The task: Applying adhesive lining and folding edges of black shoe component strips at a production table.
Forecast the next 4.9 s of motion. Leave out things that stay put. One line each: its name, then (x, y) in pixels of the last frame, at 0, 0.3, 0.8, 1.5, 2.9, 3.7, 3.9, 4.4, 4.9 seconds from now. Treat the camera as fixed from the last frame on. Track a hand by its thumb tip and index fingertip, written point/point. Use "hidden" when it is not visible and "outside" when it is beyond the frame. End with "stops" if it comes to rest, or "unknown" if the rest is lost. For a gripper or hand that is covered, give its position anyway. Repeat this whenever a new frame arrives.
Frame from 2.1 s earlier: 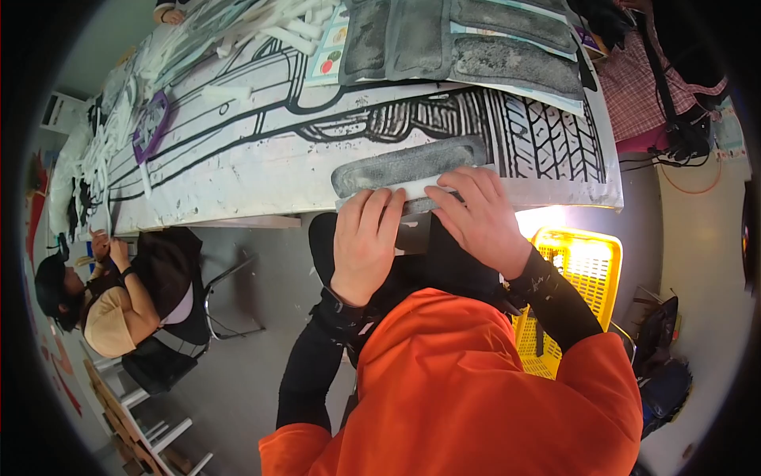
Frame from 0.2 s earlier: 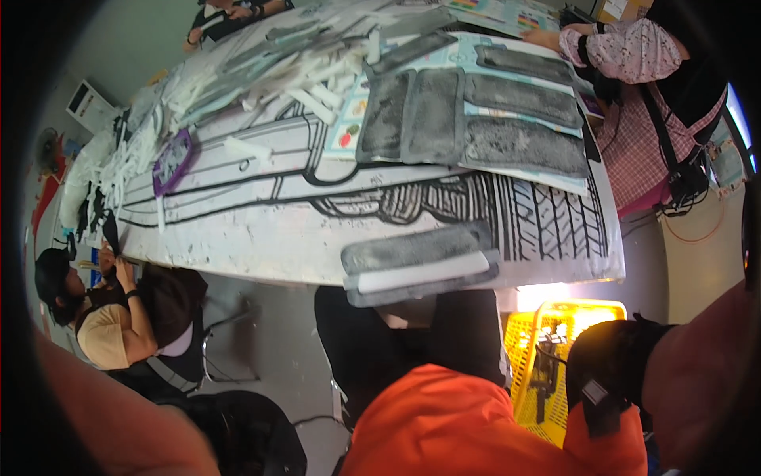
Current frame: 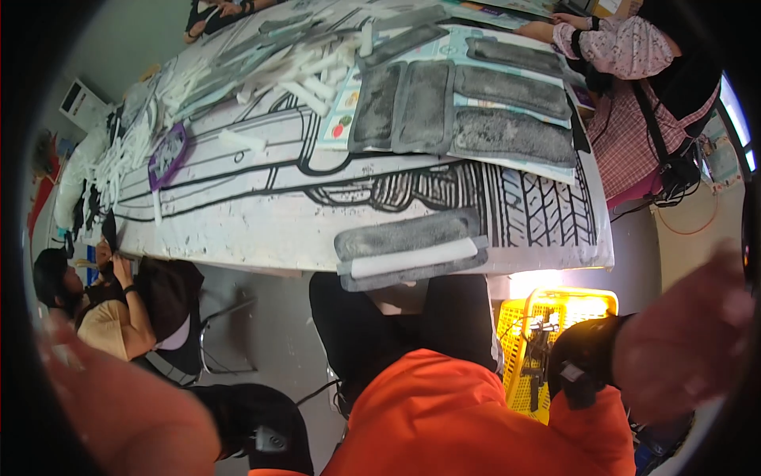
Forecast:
black shoe strip with grey backing: (411, 249) (408, 244) (408, 259) (414, 260) (400, 269) (412, 273) (413, 276) (422, 299) (432, 301)
white foam strip: (414, 258) (414, 258) (413, 275) hidden hidden hidden hidden hidden hidden
left hand: (151, 460)/(57, 353) (393, 299)/(395, 264) (385, 291)/(396, 268) (381, 255)/(365, 225) (404, 286)/(411, 255) (402, 286)/(407, 257) (400, 268)/(399, 235) (402, 302)/(395, 292) (417, 302)/(411, 296)

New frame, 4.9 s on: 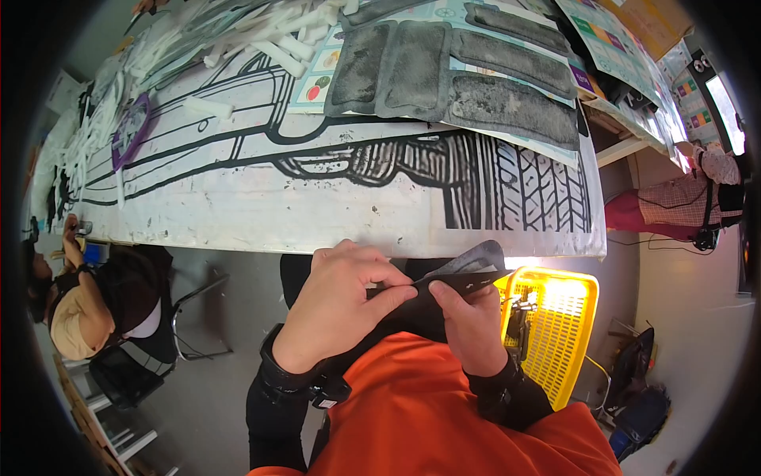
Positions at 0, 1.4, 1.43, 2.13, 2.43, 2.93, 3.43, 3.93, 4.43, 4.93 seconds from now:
black shoe strip with grey backing: (419, 287) (439, 286) (440, 285) (445, 278) (457, 270) (459, 274) (459, 274) (457, 280) (432, 300) (434, 297)
left hand: (406, 295)/(399, 287) (424, 294)/(420, 283) (424, 294)/(420, 283) (424, 285)/(424, 272) (447, 281)/(444, 271) (441, 284)/(442, 275) (438, 280)/(437, 276) (450, 270)/(449, 263) (442, 271)/(444, 259) (442, 263)/(442, 253)
right hand: (432, 285)/(433, 276) (456, 280)/(454, 269) (456, 280)/(454, 269) (464, 275)/(467, 258) (467, 275)/(470, 258) (468, 275)/(471, 263) (463, 272)/(467, 257) (463, 272)/(467, 255) (454, 278)/(456, 274) (451, 271)/(457, 263)

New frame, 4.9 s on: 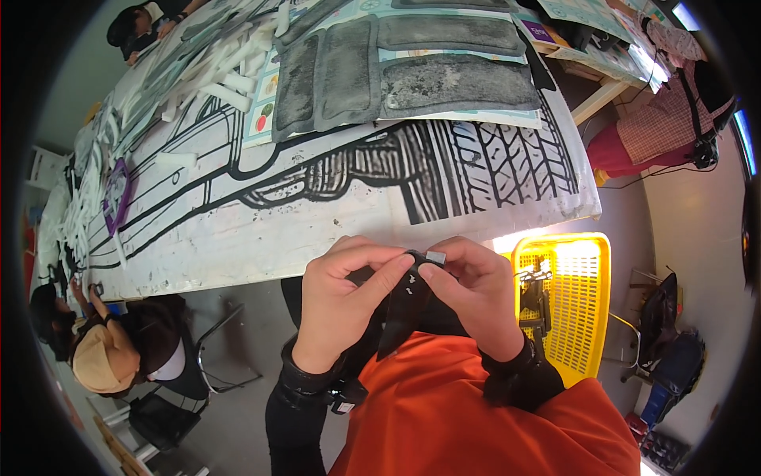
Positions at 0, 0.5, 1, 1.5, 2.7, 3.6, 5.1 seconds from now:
black shoe strip with grey backing: (404, 300) (411, 300) (410, 290) (423, 290) (427, 272) (428, 268) (430, 262)
left hand: (405, 265)/(403, 255) (402, 254)/(400, 243) (411, 262)/(410, 246) (388, 325)/(414, 304) (403, 296)/(399, 289) (399, 285)/(397, 272) (412, 279)/(406, 269)
right hand: (418, 270)/(425, 260) (429, 255)/(432, 246) (438, 253)/(438, 242) (422, 340)/(448, 317) (427, 279)/(430, 265) (443, 274)/(434, 251) (435, 259)/(437, 251)

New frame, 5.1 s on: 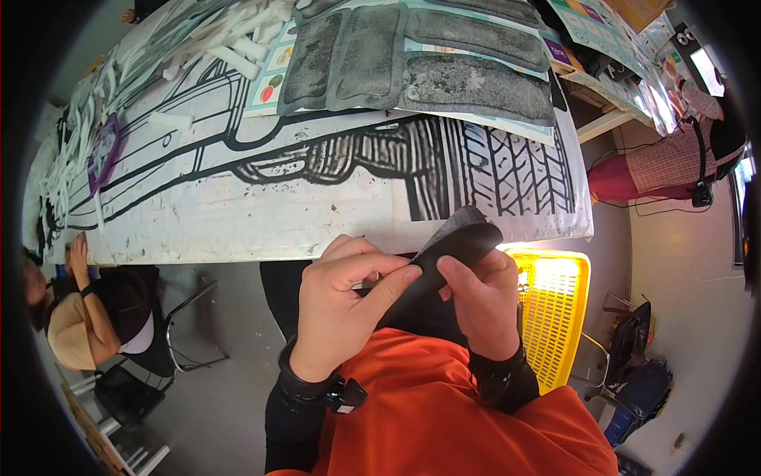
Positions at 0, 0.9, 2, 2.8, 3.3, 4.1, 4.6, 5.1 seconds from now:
black shoe strip with grey backing: (430, 262) (438, 262) (444, 257) (448, 264) (427, 295) (414, 309) (412, 299) (409, 287)
left hand: (410, 277)/(405, 266) (414, 275)/(412, 266) (419, 271)/(417, 255) (432, 272)/(428, 261) (424, 260)/(426, 249) (411, 265)/(409, 259) (414, 249)/(419, 243) (399, 241)/(406, 242)
right hand: (437, 260)/(439, 251) (445, 260)/(447, 241) (450, 252)/(451, 237) (448, 255)/(448, 248) (438, 268)/(443, 250) (433, 273)/(435, 261) (406, 286)/(413, 276) (396, 298)/(402, 295)

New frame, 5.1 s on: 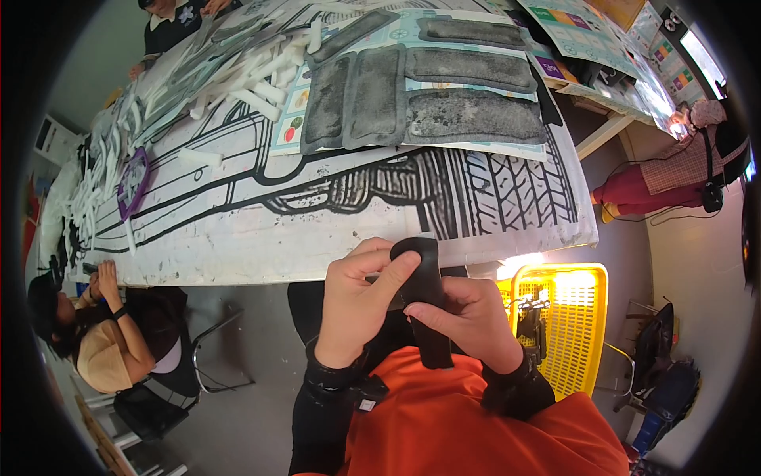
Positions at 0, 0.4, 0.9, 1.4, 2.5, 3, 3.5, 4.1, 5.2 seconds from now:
black shoe strip with grey backing: (423, 297) (415, 304) (419, 301) (414, 292) (449, 274) (464, 267) (479, 260) hidden hidden
left hand: (412, 256)/(418, 257) (410, 259)/(420, 265) (407, 240)/(412, 261) (412, 254)/(417, 275) (436, 309)/(409, 322) (438, 332)/(406, 340) (452, 341)/(443, 340) (437, 469)/(486, 461) (111, 174)/(95, 169)
right hand: (412, 308)/(419, 307) (407, 319)/(440, 321) (415, 291)/(413, 293) (419, 270)/(419, 283) (468, 249)/(456, 276) (487, 239)/(473, 269) (507, 230)/(491, 259) (628, 274)/(638, 269) (413, 226)/(404, 217)

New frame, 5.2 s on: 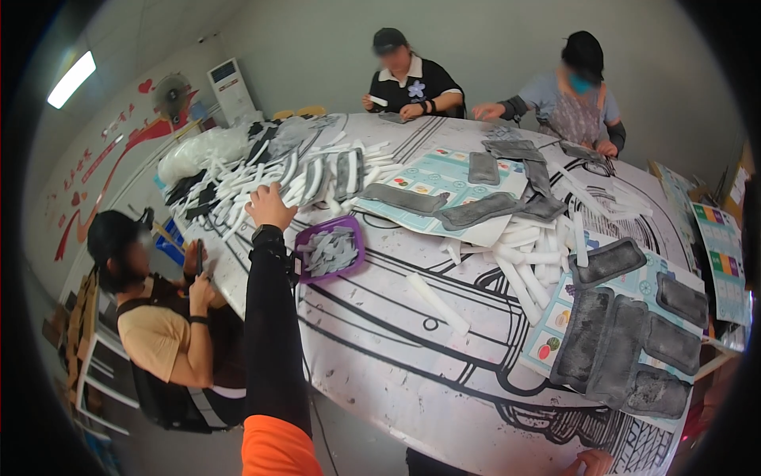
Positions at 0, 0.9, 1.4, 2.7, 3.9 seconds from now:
white foam strip: hidden (284, 178) (264, 225) outside outside
left hand: (293, 208)/(277, 186) (286, 192)/(281, 188) (270, 213)/(263, 206) outside/(502, 474) outside/(530, 468)
right hand: (583, 458)/(584, 451) (583, 459)/(578, 455) (571, 467)/(575, 463) outside outside/(581, 472)

